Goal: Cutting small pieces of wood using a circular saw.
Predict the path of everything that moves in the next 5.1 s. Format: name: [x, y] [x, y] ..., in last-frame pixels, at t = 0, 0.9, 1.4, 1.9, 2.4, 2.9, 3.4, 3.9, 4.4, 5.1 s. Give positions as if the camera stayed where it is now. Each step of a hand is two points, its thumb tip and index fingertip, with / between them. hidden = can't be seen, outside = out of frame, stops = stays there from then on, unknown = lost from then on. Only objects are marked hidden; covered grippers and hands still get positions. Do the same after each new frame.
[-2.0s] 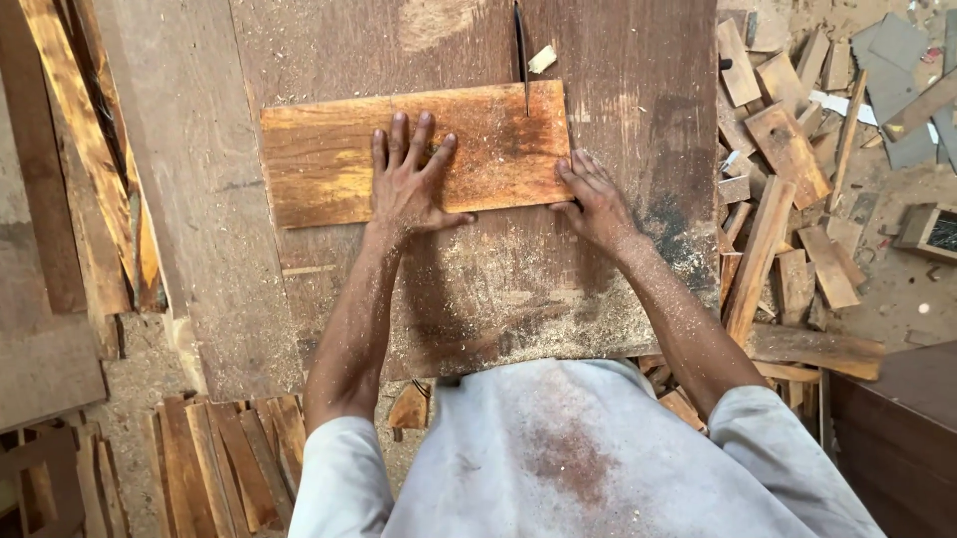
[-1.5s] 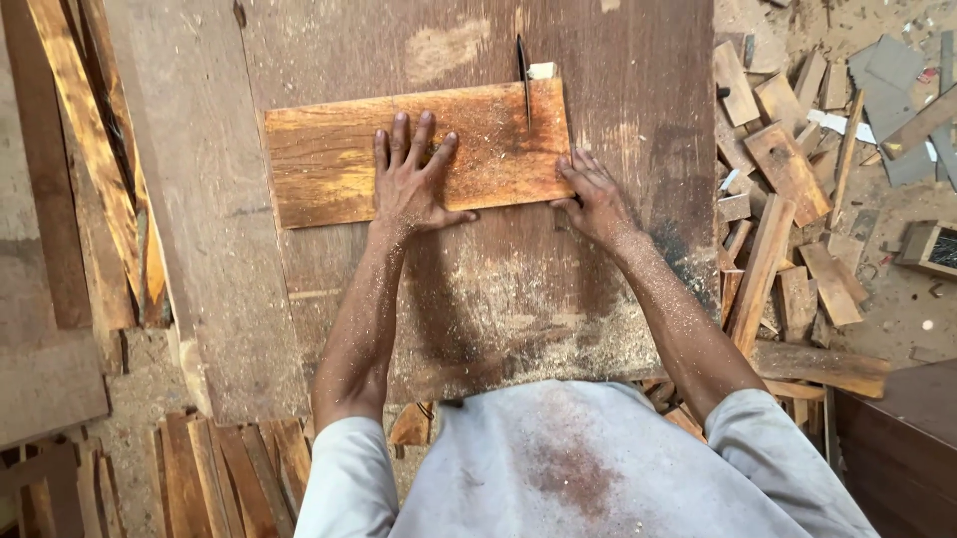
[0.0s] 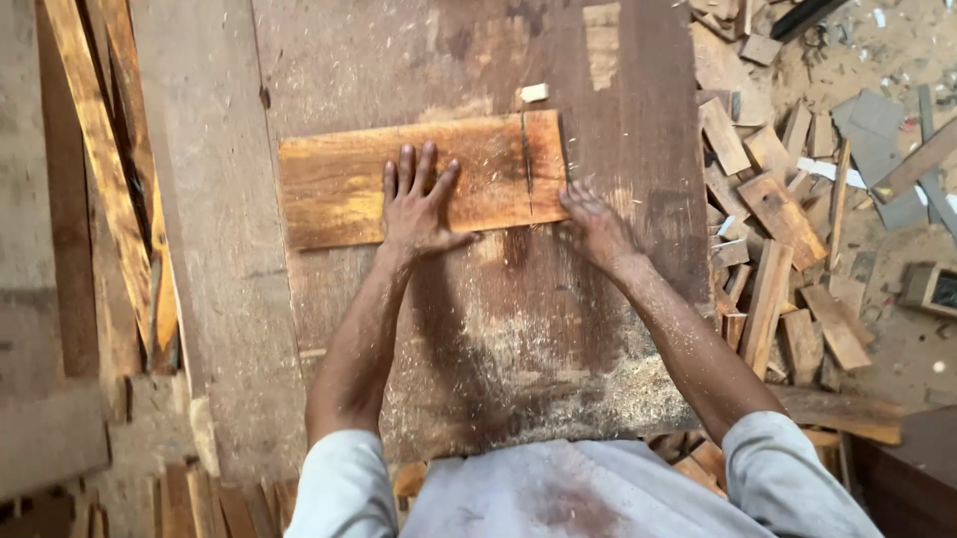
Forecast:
orange wooden board with a knot: [423, 179] [423, 198] [419, 179] [398, 159] [390, 302] [404, 345] [500, 355] [506, 282] [509, 251] [509, 231]
short rectangular wood offcut: hidden hidden [539, 167] [538, 136] hidden hidden hidden hidden hidden hidden
left hand: [475, 240]/[452, 163] [483, 199]/[424, 136] [486, 234]/[461, 159] [483, 212]/[457, 131] [415, 262]/[396, 243] [487, 418]/[440, 399] [454, 424]/[397, 353] [459, 354]/[410, 284] [462, 321]/[412, 255] [463, 302]/[412, 233]
right hand: [554, 228]/[555, 189] [570, 239]/[554, 205] [561, 215]/[551, 185] [571, 193]/[557, 154] [601, 197]/[602, 179] [497, 412]/[493, 360] [560, 440]/[571, 349] [568, 344]/[590, 261] [573, 314]/[594, 236] [573, 297]/[591, 215]

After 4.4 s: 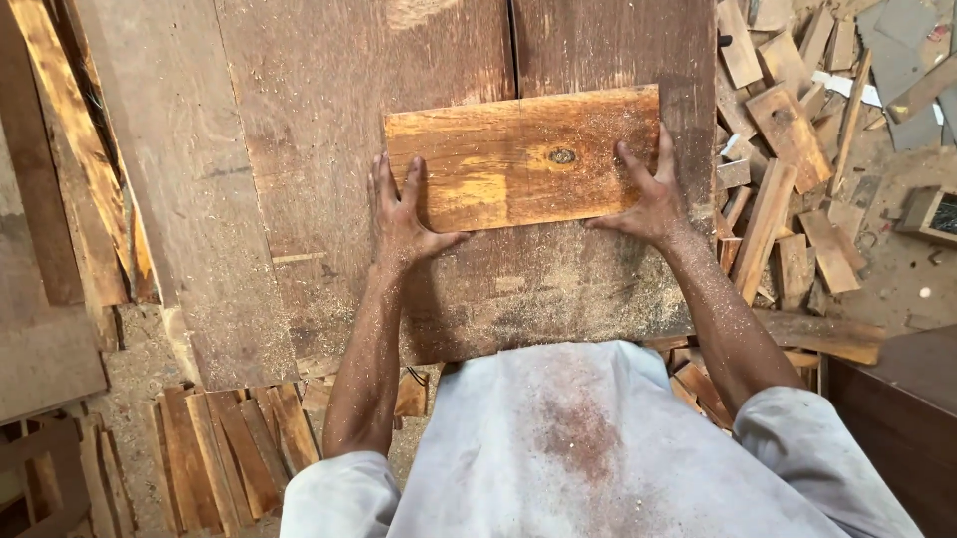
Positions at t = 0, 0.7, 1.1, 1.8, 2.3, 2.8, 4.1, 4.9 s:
orange wooden board with a knot: [523, 160] [523, 137] [523, 130] [524, 109] [590, 68] [595, 98] [633, 277] [633, 277]
plain square orange wood piece: hidden hidden hidden hidden [454, 79] [452, 123] [449, 204] [449, 176]
left hand: [470, 237]/[417, 159] [471, 216]/[416, 134] [468, 210]/[415, 125] [481, 187]/[417, 94] [474, 137]/[413, 52] [441, 103]/[394, 65] [443, 285]/[400, 205] [446, 257]/[401, 174]
right hand: [590, 230]/[619, 142] [591, 211]/[619, 117] [590, 207]/[617, 112] [576, 177]/[600, 94] [573, 143]/[604, 59] [608, 124]/[631, 33] [506, 270]/[506, 252] [518, 243]/[510, 224]

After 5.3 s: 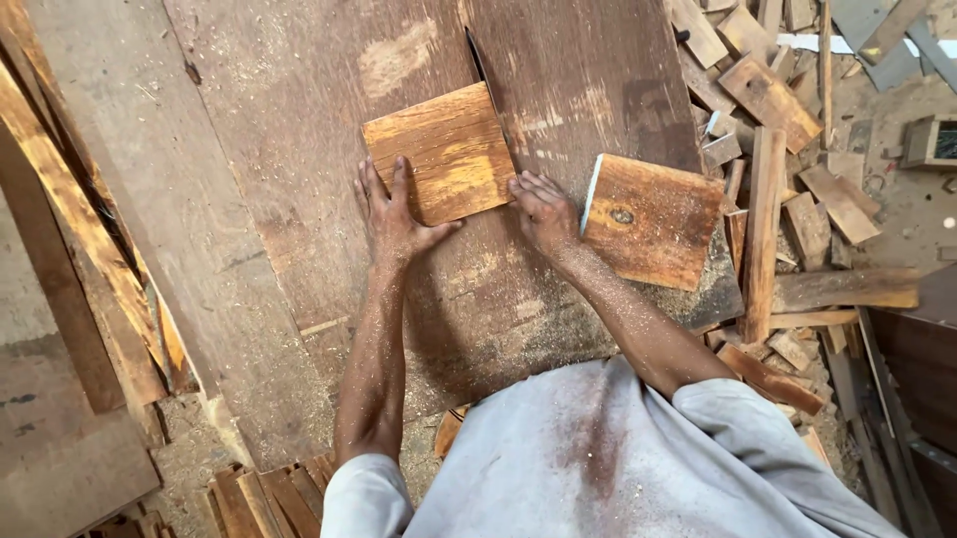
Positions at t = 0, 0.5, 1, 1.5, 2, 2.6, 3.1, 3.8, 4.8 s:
orange wooden board with a knot: [650, 221] [650, 221] [626, 207] [549, 221] [559, 212] [547, 187] [532, 181] [521, 168] [516, 140]
plain square orange wood piece: [441, 154] [443, 153] [434, 329] [415, 344] stops
left hand: [462, 225]/[400, 153] [472, 223]/[396, 157] [461, 393]/[406, 363] [523, 308]/[494, 260] [535, 285]/[502, 245] [519, 251]/[495, 221] [495, 260]/[477, 218] [488, 246]/[468, 208] [462, 223]/[465, 194]
right hand: [519, 198]/[511, 181] [521, 197]/[520, 194] [623, 217]/[652, 152] [581, 299]/[597, 219] [607, 279]/[607, 205] [585, 240]/[590, 165] [570, 251]/[579, 171] [556, 240]/[565, 162] [546, 213]/[559, 139]

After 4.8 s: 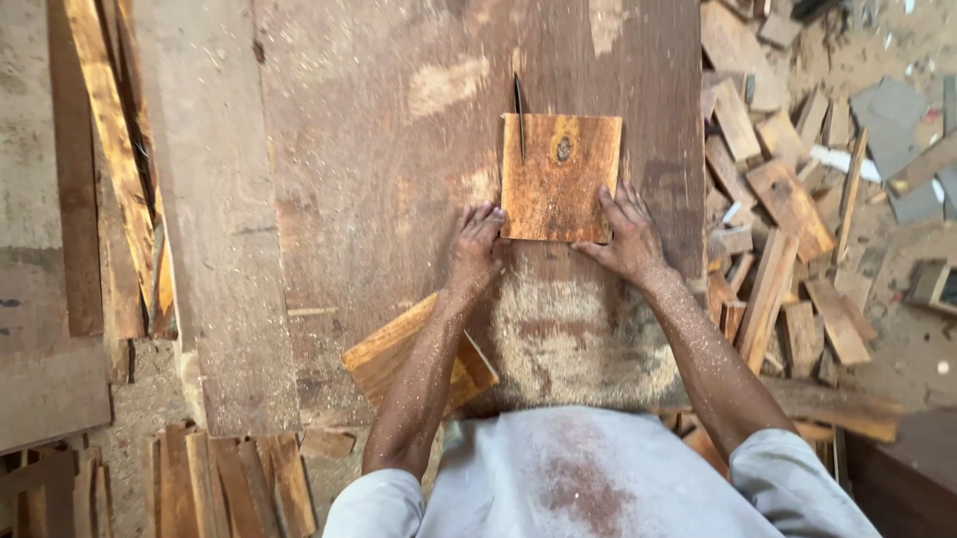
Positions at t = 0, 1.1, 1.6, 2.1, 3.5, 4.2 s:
orange wooden board with a knot: [561, 178] [560, 178] [568, 185] [576, 195] [592, 257] [507, 352]
plain square orange wood piece: [416, 359] [416, 359] [416, 359] [427, 379] [414, 409] [412, 433]
left hand: [491, 240]/[502, 213] [496, 232]/[502, 210] [294, 41]/[219, 18] [403, 314]/[375, 299] [475, 404]/[448, 360] [501, 429]/[494, 330]
right hand: [574, 249]/[603, 185] [569, 246]/[597, 182] [574, 256]/[591, 182] [574, 269]/[585, 202] [548, 310]/[622, 255] [535, 419]/[543, 351]

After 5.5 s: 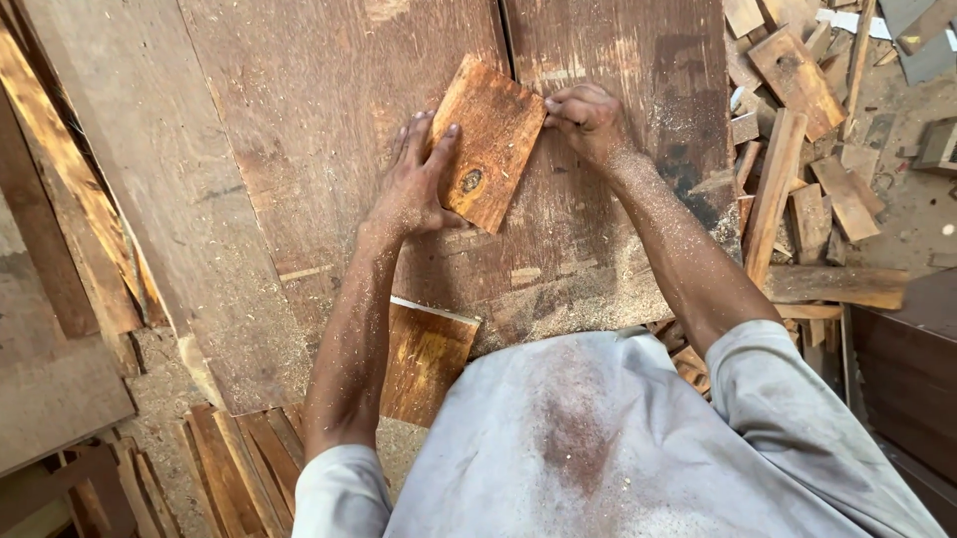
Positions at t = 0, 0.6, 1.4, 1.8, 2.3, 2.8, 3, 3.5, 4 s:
orange wooden board with a knot: [483, 143] [483, 140] [480, 143] [477, 144] [473, 146] [466, 137] [466, 135] [466, 130] [464, 126]
left hand: [462, 236]/[449, 124] [470, 235]/[448, 118] [470, 237]/[448, 125] [467, 236]/[440, 123] [464, 237]/[436, 132] [462, 228]/[431, 123] [465, 227]/[432, 119] [461, 222]/[429, 116] [464, 218]/[428, 108]
right hand: [540, 109]/[554, 111] [539, 99]/[545, 105] [537, 99]/[549, 108] [485, 238]/[498, 210] [491, 229]/[496, 215] [495, 218]/[495, 214] [492, 214]/[493, 212] [496, 211]/[493, 211] [498, 204]/[494, 206]

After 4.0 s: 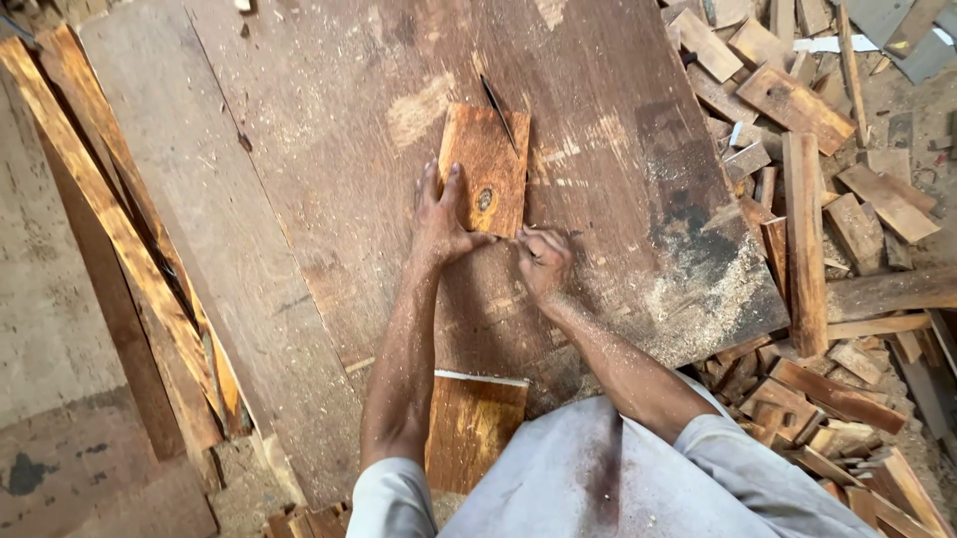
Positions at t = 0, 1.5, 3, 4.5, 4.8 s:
orange wooden board with a knot: [484, 170] [490, 173] [485, 154] [478, 145] [482, 153]
left hand: [496, 249]/[451, 161] [510, 247]/[457, 173] [509, 218]/[449, 151] [511, 209]/[443, 148] [517, 215]/[452, 157]
right hand: [525, 233]/[522, 235] [538, 237]/[536, 239] [540, 210]/[540, 220] [564, 311]/[569, 305] [562, 310]/[568, 302]

